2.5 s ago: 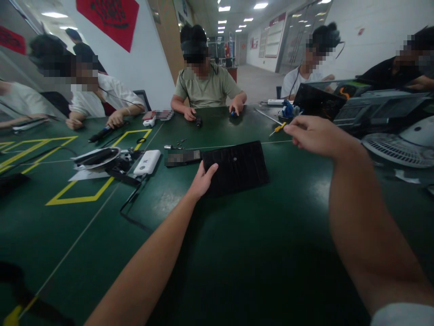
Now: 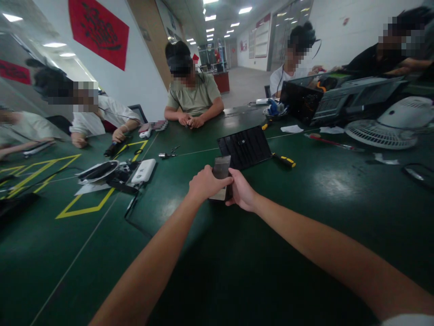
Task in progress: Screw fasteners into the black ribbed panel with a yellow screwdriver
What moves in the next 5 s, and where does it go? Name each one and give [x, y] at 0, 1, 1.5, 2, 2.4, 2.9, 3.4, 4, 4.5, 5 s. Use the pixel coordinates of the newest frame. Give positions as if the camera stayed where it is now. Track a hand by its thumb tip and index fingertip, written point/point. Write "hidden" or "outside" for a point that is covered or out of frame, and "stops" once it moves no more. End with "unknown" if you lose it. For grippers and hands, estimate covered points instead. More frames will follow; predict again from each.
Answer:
smartphone: [220, 179] [209, 179] [208, 181] [207, 180] [206, 180] [206, 180] [204, 181] [189, 168] [181, 162] [181, 162]
left hand: [231, 180]/[215, 175] [200, 171]/[209, 173] [200, 171]/[209, 175] [206, 177]/[210, 172] [207, 176]/[209, 171] [207, 174]/[207, 173] [205, 172]/[206, 173] [182, 158]/[186, 162] [169, 153]/[176, 159] [169, 154]/[174, 158]
right hand: [227, 169]/[213, 176] [222, 188]/[218, 180] [223, 186]/[218, 180] [224, 187]/[220, 178] [224, 188]/[220, 179] [223, 190]/[220, 180] [223, 190]/[219, 180] [200, 167]/[197, 169] [192, 161]/[190, 164] [189, 161]/[191, 165]

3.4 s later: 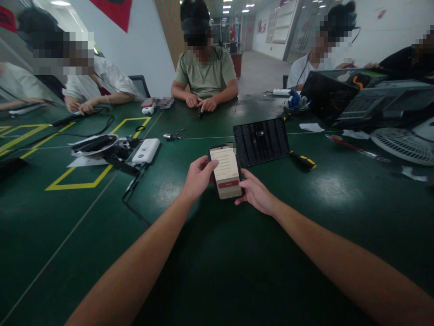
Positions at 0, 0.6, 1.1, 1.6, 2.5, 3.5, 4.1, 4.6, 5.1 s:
smartphone: [226, 172] [203, 154] [192, 147] [192, 146] [193, 148] [186, 149] stops
left hand: [218, 161]/[218, 162] [191, 142]/[194, 147] [177, 134]/[183, 142] [176, 134]/[181, 141] [202, 149]/[188, 141] [189, 162]/[196, 138] [214, 146]/[208, 131] [244, 149]/[228, 139] [245, 149]/[237, 137]
right hand: [236, 184]/[231, 172] [210, 155]/[206, 156] [200, 147]/[197, 150] [198, 147]/[199, 151] [203, 144]/[196, 154] [210, 160]/[210, 167] [214, 165]/[215, 170] [297, 158]/[303, 145] [298, 160]/[302, 153]

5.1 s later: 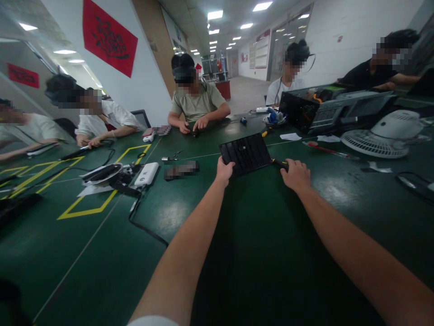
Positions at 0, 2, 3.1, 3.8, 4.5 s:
black ribbed panel: [245, 155] [229, 161] stops
yellow and black screwdriver: [277, 163] hidden [245, 150] stops
left hand: [233, 163]/[226, 153] [216, 168]/[210, 158] stops

